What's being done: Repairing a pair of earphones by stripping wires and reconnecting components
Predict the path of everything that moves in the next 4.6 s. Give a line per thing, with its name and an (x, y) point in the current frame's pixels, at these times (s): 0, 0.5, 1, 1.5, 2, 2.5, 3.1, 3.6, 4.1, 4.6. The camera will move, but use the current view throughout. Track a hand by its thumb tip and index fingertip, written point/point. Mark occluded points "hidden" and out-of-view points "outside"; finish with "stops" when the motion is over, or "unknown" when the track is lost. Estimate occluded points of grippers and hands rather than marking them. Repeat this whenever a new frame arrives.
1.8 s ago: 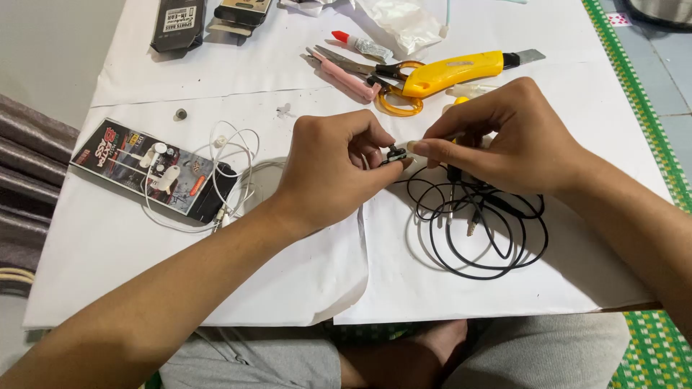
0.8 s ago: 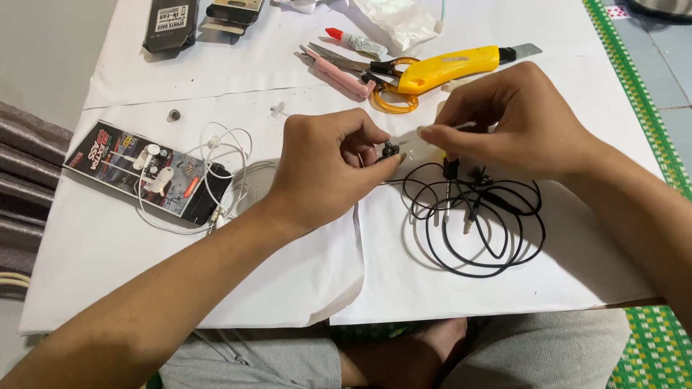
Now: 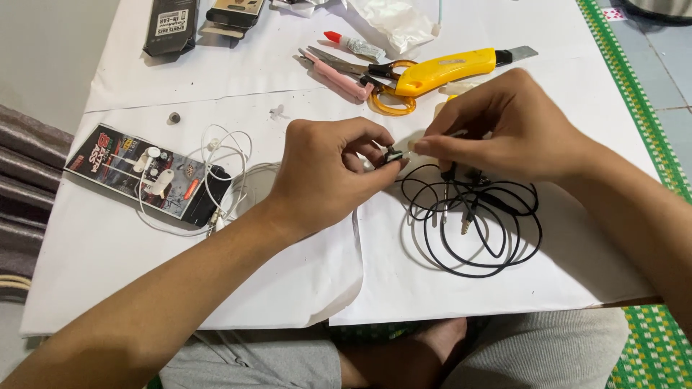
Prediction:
black wired earphones: (393, 156) (390, 153) (385, 129) (355, 89) (382, 129) (390, 143) (389, 143) (391, 145) stops
thin white cotton swab: (430, 142) (427, 139) (447, 109) (462, 60) (424, 120) (431, 133) (432, 140) stops
left hand: (393, 166)/(393, 144) (388, 163)/(394, 139) (388, 145)/(388, 109) (363, 107)/(360, 73) (376, 142)/(385, 119) (378, 153)/(385, 139) (379, 156)/(383, 137) (379, 158)/(386, 138) (378, 164)/(386, 145) (383, 160)/(386, 144)
right hand: (425, 153)/(427, 154) (425, 155)/(427, 149) (441, 118)/(441, 116) (465, 52)/(462, 82) (436, 120)/(433, 126) (425, 147)/(428, 145) (419, 150)/(442, 158) (418, 151)/(440, 158) (424, 145)/(441, 153) (427, 150)/(440, 157)

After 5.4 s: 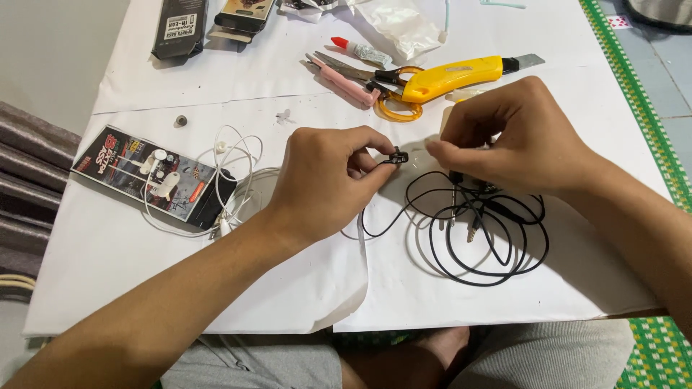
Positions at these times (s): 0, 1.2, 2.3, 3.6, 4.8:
black wired earphones: (398, 158) (396, 156) (405, 148) (406, 146) (405, 139)
thin white cotton swab: (440, 146) (436, 151) (434, 145) (442, 131) (435, 136)
left hand: (388, 170)/(392, 154) (387, 169)/(391, 151) (389, 157)/(390, 155) (389, 155)/(389, 158) (385, 148)/(386, 156)
right hand: (437, 154)/(450, 163) (431, 156)/(443, 166) (426, 155)/(438, 159) (437, 137)/(449, 147) (433, 145)/(436, 156)

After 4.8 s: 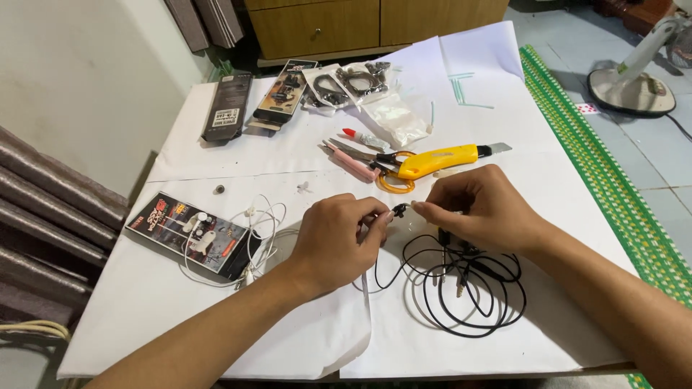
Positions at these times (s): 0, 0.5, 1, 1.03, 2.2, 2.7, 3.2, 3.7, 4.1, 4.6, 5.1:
black wired earphones: (399, 210) (397, 211) (396, 210) (395, 210) (397, 213) (394, 215) (396, 210) (398, 203) (394, 196) (397, 196) (400, 207)
thin white cotton swab: (424, 207) (423, 203) (423, 208) (424, 206) (426, 206) (424, 210) (428, 200) (413, 220) (413, 227) (413, 223) (426, 201)
left hand: (383, 217)/(385, 223) (382, 217)/(384, 224) (381, 216)/(385, 224) (381, 215)/(385, 224) (378, 213)/(384, 227) (378, 213)/(383, 230) (379, 212)/(382, 227) (384, 204)/(392, 219) (379, 197)/(389, 212) (383, 201)/(389, 215) (386, 210)/(391, 226)
right hand: (422, 214)/(425, 223) (423, 209)/(425, 221) (420, 214)/(424, 223) (421, 212)/(425, 221) (421, 207)/(423, 218) (419, 213)/(425, 224) (428, 202)/(432, 213) (414, 222)/(413, 224) (414, 230)/(413, 233) (412, 225)/(413, 229) (419, 200)/(423, 215)

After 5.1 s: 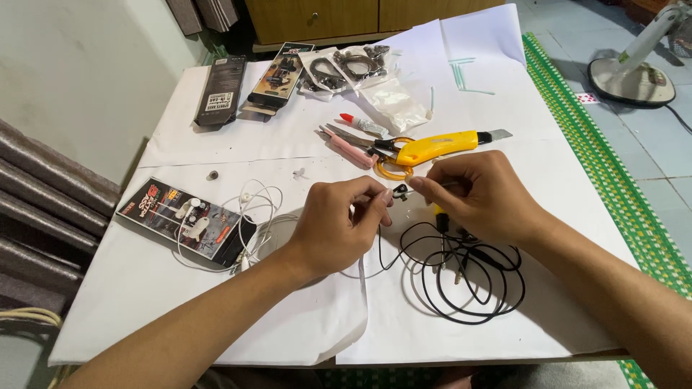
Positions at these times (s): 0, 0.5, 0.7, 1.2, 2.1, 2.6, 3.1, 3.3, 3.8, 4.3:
thin white cotton swab: (427, 186) (427, 184) (439, 164) (427, 185) (435, 189) (427, 189) stops
right hand: (420, 185)/(423, 201) (419, 175)/(431, 200) (430, 160)/(441, 194) (416, 177)/(430, 205) (437, 193)/(464, 220) (423, 186)/(449, 227) (417, 183)/(445, 226) (419, 177)/(447, 222) (418, 178)/(443, 223) (421, 183)/(424, 216)

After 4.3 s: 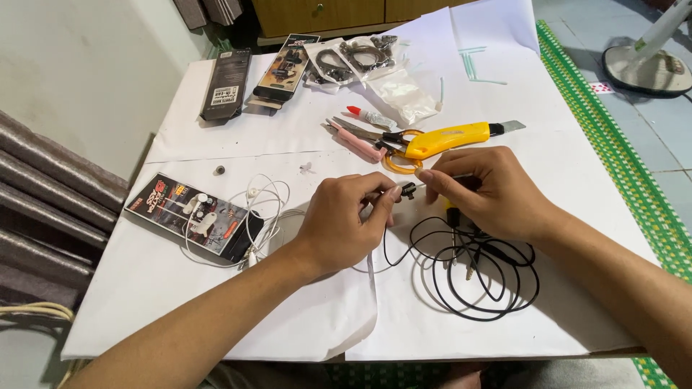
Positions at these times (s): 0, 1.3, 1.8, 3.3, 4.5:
thin white cotton swab: (435, 182) (433, 179) (444, 163) (436, 178) (435, 174)
right hand: (430, 174)/(433, 209) (426, 177)/(424, 199) (440, 162)/(435, 182) (429, 180)/(426, 201) (432, 178)/(427, 172)

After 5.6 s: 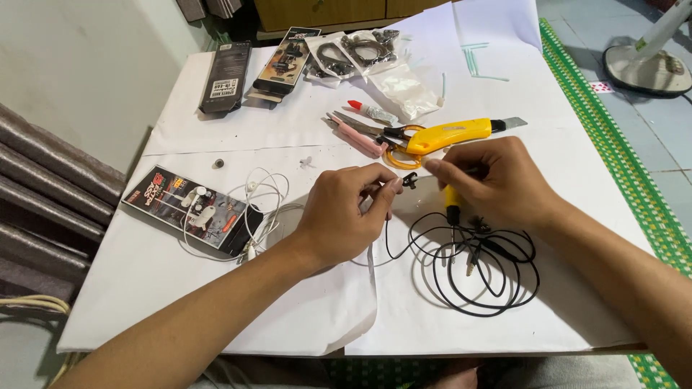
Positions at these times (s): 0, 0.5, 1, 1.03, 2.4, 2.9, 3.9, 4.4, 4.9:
thin white cotton swab: (437, 173) (438, 175) (432, 178) (433, 178) (448, 163) (442, 167) (439, 169) (443, 167) (446, 164)
right hand: (434, 167)/(439, 192) (434, 166)/(446, 193) (428, 168)/(440, 195) (431, 165)/(441, 194) (432, 157)/(437, 168) (429, 168)/(434, 171) (430, 169)/(435, 168) stops

